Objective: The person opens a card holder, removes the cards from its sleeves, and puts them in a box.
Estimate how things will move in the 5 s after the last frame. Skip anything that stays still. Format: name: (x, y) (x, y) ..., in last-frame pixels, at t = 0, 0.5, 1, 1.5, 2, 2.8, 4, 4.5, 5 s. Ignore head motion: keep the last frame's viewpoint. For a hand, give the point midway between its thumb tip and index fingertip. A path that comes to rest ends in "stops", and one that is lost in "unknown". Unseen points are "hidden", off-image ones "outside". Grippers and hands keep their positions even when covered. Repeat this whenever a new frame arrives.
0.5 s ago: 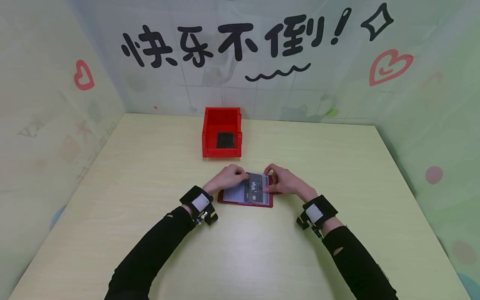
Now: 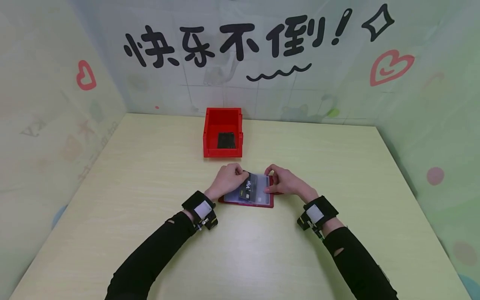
black VIP card: (247, 187) (238, 183) (229, 163) (225, 143) (226, 135) (229, 138) (225, 140) stops
left hand: (243, 174) (234, 171) (224, 152) (219, 136) (222, 131) (229, 144) (246, 179) stops

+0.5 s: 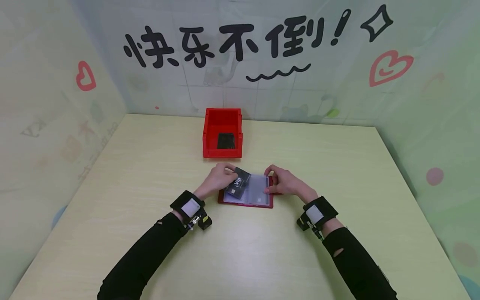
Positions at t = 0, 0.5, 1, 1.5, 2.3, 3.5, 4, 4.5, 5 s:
black VIP card: (238, 183) (229, 163) (225, 143) (226, 135) (228, 138) (225, 141) stops
left hand: (234, 171) (224, 152) (218, 137) (222, 131) (229, 145) (246, 179) (246, 182) (247, 180) (250, 178)

